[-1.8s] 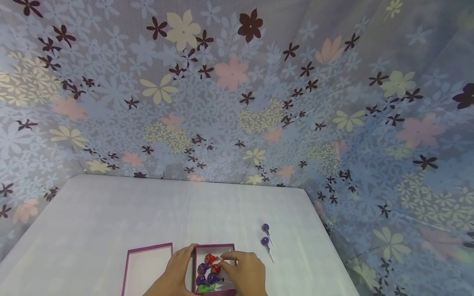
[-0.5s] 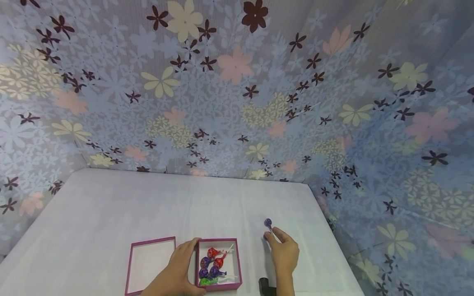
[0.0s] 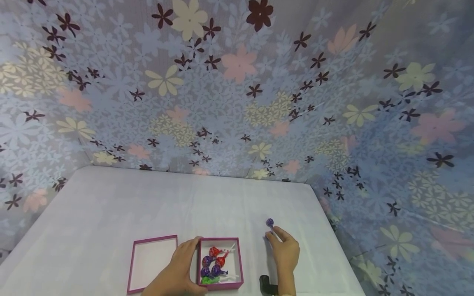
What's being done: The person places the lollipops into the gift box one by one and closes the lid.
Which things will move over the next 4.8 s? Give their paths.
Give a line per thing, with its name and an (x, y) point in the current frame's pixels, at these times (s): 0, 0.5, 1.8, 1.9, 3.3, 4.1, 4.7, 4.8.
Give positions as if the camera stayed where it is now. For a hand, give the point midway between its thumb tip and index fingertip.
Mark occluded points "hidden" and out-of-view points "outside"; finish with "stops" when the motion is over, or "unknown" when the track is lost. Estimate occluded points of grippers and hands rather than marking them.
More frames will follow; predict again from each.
purple lollipop: (268, 236) (268, 235) (269, 235) (269, 235) (262, 233) (251, 232) (243, 231) (240, 233)
right hand: (277, 228) (276, 229) (276, 233) (276, 233) (267, 233) (256, 231) (248, 230) (246, 231)

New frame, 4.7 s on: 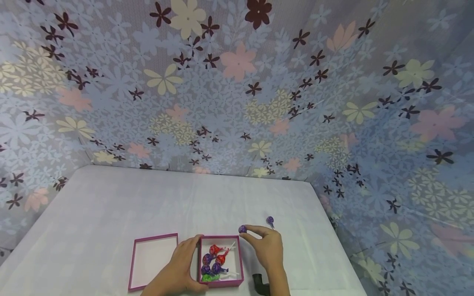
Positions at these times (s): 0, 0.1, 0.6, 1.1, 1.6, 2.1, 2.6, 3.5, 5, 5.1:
purple lollipop: (243, 229) (240, 231) (232, 236) (225, 243) (221, 253) (215, 263) (214, 266) stops
right hand: (248, 228) (246, 230) (237, 234) (230, 241) (225, 250) (220, 262) (221, 266) (223, 266) (252, 229) (256, 226)

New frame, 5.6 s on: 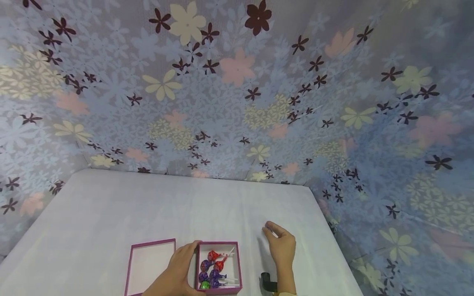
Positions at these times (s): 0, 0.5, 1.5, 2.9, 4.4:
purple lollipop: (269, 226) (269, 226) (269, 224) (266, 224) (242, 232)
right hand: (271, 224) (274, 224) (276, 221) (272, 223) (248, 230)

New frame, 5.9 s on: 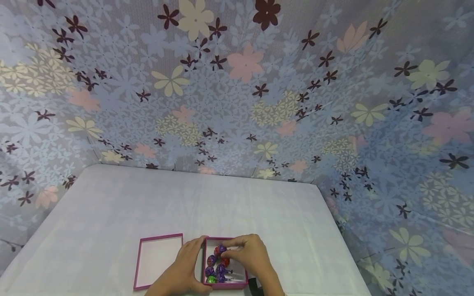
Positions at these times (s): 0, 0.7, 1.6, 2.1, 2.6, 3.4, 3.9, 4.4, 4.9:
purple lollipop: (222, 250) (221, 259) (219, 259) (221, 260) (220, 262) hidden hidden hidden hidden
left hand: (216, 259) (216, 259) (217, 259) (216, 258) (175, 251) (155, 257) (154, 255) (154, 258) (153, 250)
right hand: (228, 248) (227, 257) (227, 257) (228, 258) (226, 231) (171, 258) (172, 259) (176, 257) (178, 248)

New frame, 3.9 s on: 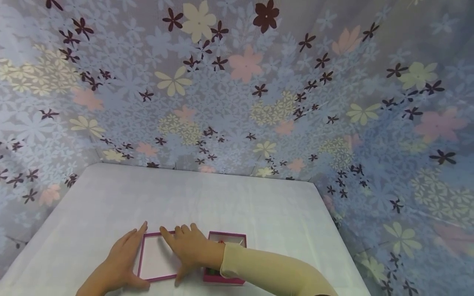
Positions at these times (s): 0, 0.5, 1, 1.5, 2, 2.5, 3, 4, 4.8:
pink gift box lid: (159, 256) (161, 256) (162, 249) (205, 249) (243, 261) (246, 269) (237, 261) (228, 249) (228, 247)
left hand: (157, 251) (157, 254) (156, 246) (189, 248) (220, 258) (228, 267) (222, 257) (216, 248) (218, 247)
right hand: (174, 254) (178, 253) (180, 244) (228, 238) (267, 254) (272, 253) unknown

